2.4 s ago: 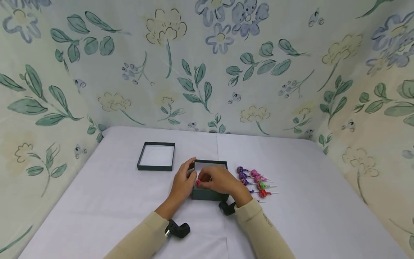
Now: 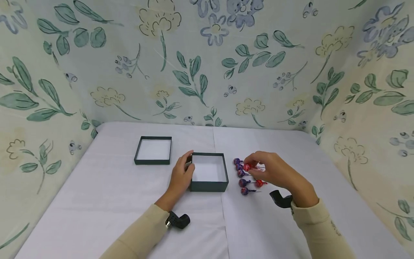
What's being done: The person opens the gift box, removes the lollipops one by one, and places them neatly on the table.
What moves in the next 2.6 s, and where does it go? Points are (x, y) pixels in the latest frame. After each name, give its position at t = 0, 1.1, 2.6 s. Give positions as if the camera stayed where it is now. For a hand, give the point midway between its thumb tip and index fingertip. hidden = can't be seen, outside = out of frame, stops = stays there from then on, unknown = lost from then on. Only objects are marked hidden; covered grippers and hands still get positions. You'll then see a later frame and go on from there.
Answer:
red lollipop: (247, 168) (262, 188) (261, 190)
right hand: (250, 170) (266, 191) (265, 192)

